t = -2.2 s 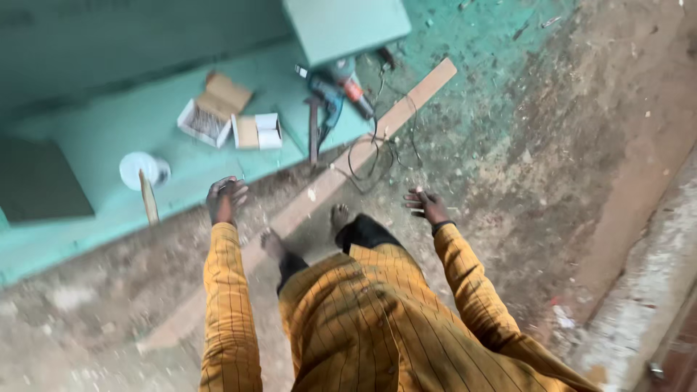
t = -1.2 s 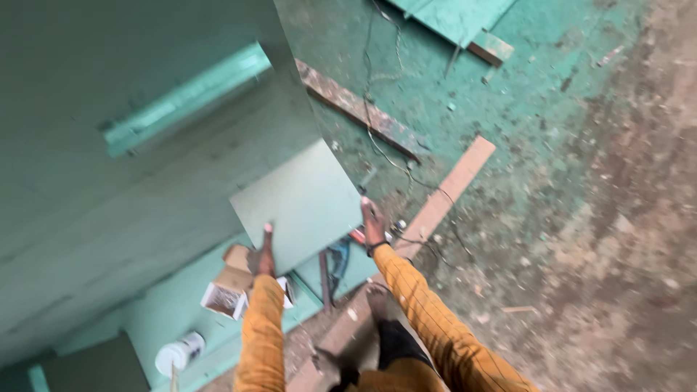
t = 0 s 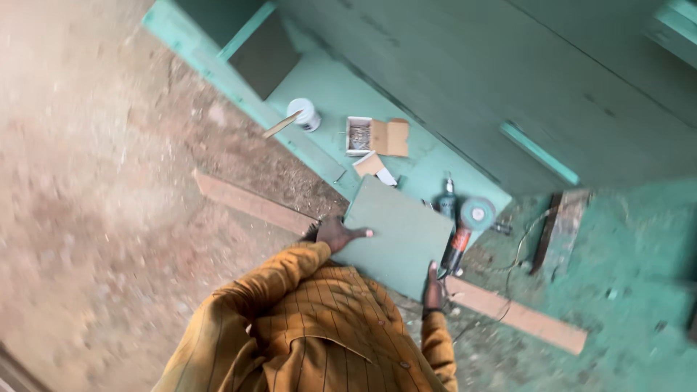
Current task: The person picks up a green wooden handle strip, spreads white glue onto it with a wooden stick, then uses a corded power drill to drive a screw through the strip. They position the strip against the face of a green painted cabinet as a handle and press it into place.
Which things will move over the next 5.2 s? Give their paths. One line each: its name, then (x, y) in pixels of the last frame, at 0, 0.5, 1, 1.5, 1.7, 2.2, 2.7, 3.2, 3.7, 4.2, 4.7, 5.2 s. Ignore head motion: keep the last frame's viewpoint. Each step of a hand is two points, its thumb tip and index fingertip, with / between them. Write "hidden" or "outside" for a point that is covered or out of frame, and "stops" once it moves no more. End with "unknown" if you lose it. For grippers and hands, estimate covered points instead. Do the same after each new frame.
square green wooden panel: (394, 237) (372, 189) (326, 89) (292, 75) (285, 72) (286, 71) (278, 84) stops
left hand: (370, 233)/(351, 222) (318, 186)/(319, 189) (215, 53)/(224, 62) (241, 51)/(244, 48) (244, 56)/(246, 53) (248, 66)/(245, 55) (254, 80)/(238, 57) (258, 86)/(221, 45) (248, 135)/(225, 112) (280, 202)/(281, 189) (359, 213)/(356, 211) (406, 221)/(393, 215)
right hand: (434, 253)/(429, 254) (415, 204)/(411, 200) (319, 95)/(334, 98) (262, 58)/(271, 68) (255, 54)/(263, 64) (256, 57)/(271, 74) (266, 99)/(272, 101) (326, 233)/(326, 235) (292, 299)/(296, 300) (317, 282)/(320, 284) (343, 320)/(348, 313) (354, 383)/(357, 383)

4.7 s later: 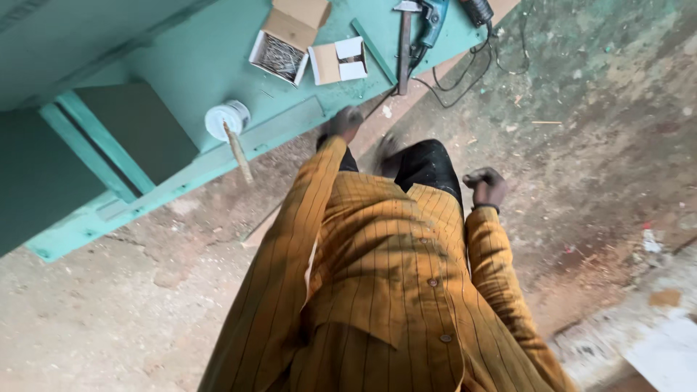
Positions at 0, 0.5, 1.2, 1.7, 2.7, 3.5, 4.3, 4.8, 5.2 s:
green wooden handle strip: (374, 51) (374, 51) (415, 54) (414, 63) (304, 195) (249, 233) (257, 232) (276, 247) (280, 202)
wooden glue spreader stick: (237, 152) (237, 152) (237, 152) (237, 152) (237, 152) (242, 115) (270, 106) (284, 121) (311, 143)
left hand: (371, 96)/(364, 97) (399, 33)/(380, 48) (451, 63)/(430, 38) (451, 82)/(436, 51) (284, 200)/(291, 190) (228, 242)/(225, 234) (238, 239)/(236, 232) (260, 259)/(258, 248) (264, 228)/(263, 205)
right hand: (477, 167)/(475, 160) (534, 178)/(532, 175) (532, 99)/(521, 98) (476, 79)/(461, 73) (359, 123)/(352, 120) (244, 121)/(251, 114) (274, 101)/(278, 105) (289, 125)/(292, 117) (348, 152)/(324, 137)

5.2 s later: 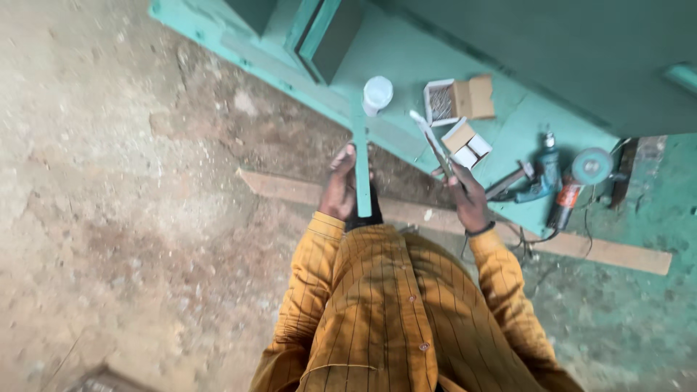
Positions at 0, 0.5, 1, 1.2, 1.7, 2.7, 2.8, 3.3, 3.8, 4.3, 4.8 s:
green wooden handle strip: (360, 158) (420, 211) (376, 275) (352, 304) (357, 338) (293, 337) (286, 342) outside outside outside outside
wooden glue spreader stick: (435, 147) (463, 176) (446, 266) (461, 287) (391, 299) (349, 316) (358, 321) (350, 290) (349, 322) (342, 312) (352, 356)
left hand: (350, 151)/(361, 143) (411, 204)/(431, 195) (364, 268)/(387, 259) (336, 300)/(364, 295) (340, 333)/(362, 314) (271, 345)/(295, 318) (261, 350)/(290, 327) outside/(295, 365) outside/(275, 383) outside outside/(243, 381)
right hand: (449, 174)/(444, 154) (477, 221)/(484, 199) (485, 305)/(472, 292) (478, 339)/(466, 308) (411, 337)/(407, 334) (380, 342)/(359, 347) (391, 346)/(367, 347) (408, 349)/(383, 318) (391, 367)/(365, 347) (403, 353)/(375, 350) (397, 376)/(364, 377)

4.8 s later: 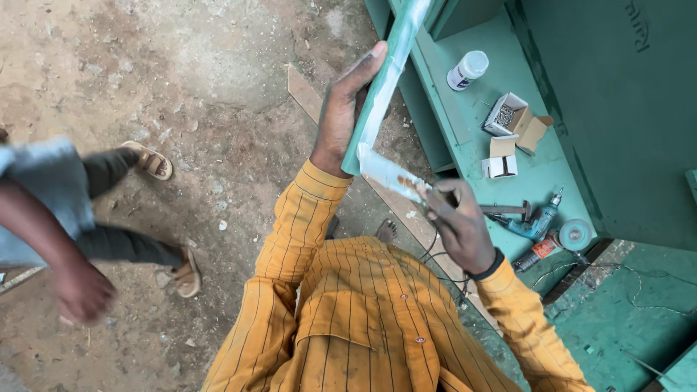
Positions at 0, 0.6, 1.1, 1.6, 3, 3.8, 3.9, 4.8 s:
green wooden handle strip: (384, 78) (378, 82) (401, 81) (417, 115) (428, 141) (418, 138) (420, 138) (413, 134)
wooden glue spreader stick: (403, 182) (417, 192) (422, 174) (492, 83) (528, 97) (496, 142) (492, 139) (503, 110)
left hand: (378, 51)/(392, 69) (368, 52)/(390, 55) (390, 62)/(406, 70) (411, 95)/(420, 112) (426, 120)/(425, 138) (417, 115)/(421, 128) (418, 115)/(424, 126) (410, 113)/(417, 127)
right hand: (437, 214)/(422, 188) (446, 226)/(434, 199) (453, 202)/(438, 185) (492, 148)/(505, 116) (511, 166)/(532, 132) (495, 192)/(507, 167) (492, 192)/(506, 164) (507, 169)/(517, 136)

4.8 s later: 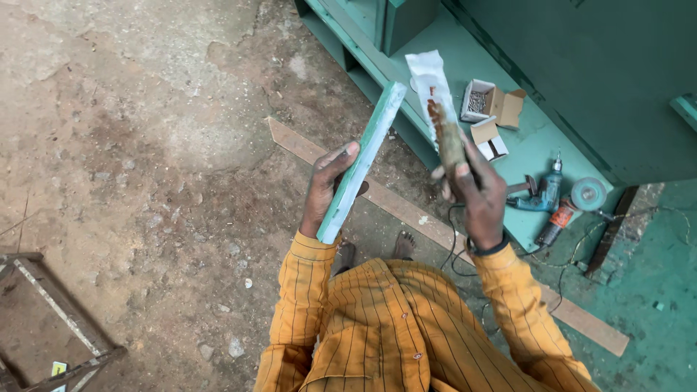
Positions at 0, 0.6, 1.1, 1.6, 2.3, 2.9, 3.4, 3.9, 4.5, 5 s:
green wooden handle strip: (362, 162) (352, 158) (337, 155) (326, 151) (299, 139) (285, 162) (320, 164) (341, 165) (327, 154) (348, 159)
wooden glue spreader stick: (438, 114) (378, 158) (329, 199) (300, 255) (292, 269) (318, 193) hidden hidden (309, 136) (404, 78)
left hand: (351, 146)/(365, 154) (338, 148)/(352, 151) (321, 150)/(334, 147) (310, 147)/(324, 155) (290, 158)/(290, 139) (275, 152)/(265, 135) (316, 151)/(305, 137) (344, 173)/(331, 154) (313, 149)/(326, 137) (343, 136)/(355, 141)
right hand: (460, 167)/(460, 133) (428, 191)/(412, 171) (402, 209)/(385, 199) (392, 233)/(365, 233) (392, 236)/(368, 230) (343, 159)/(332, 149) unknown

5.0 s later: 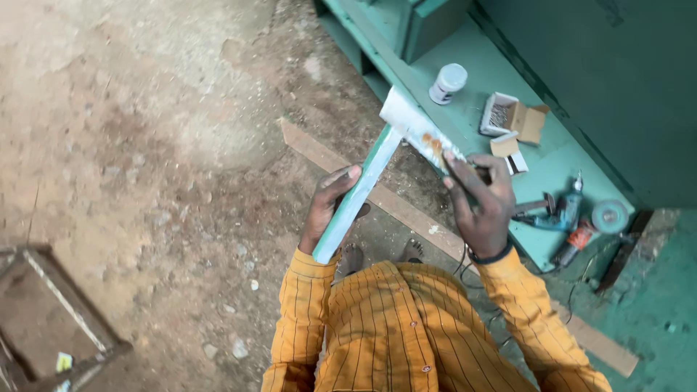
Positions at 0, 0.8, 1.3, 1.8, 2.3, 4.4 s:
green wooden handle strip: (359, 191) (412, 158) (426, 61) (411, 30) (458, 36) (434, 166)
wooden glue spreader stick: (428, 139) (525, 158) (499, 75) (472, 65) (460, 99) (460, 99)
left hand: (355, 169)/(367, 172) (408, 142)/(415, 144) (423, 43)/(430, 55) (410, 10)/(413, 30) (455, 21)/(458, 34) (435, 166)/(430, 165)
right hand: (449, 176)/(456, 153) (519, 179)/(514, 182) (501, 89)/(495, 102) (479, 56)/(465, 73) (513, 151)/(513, 166) (474, 132)/(475, 142)

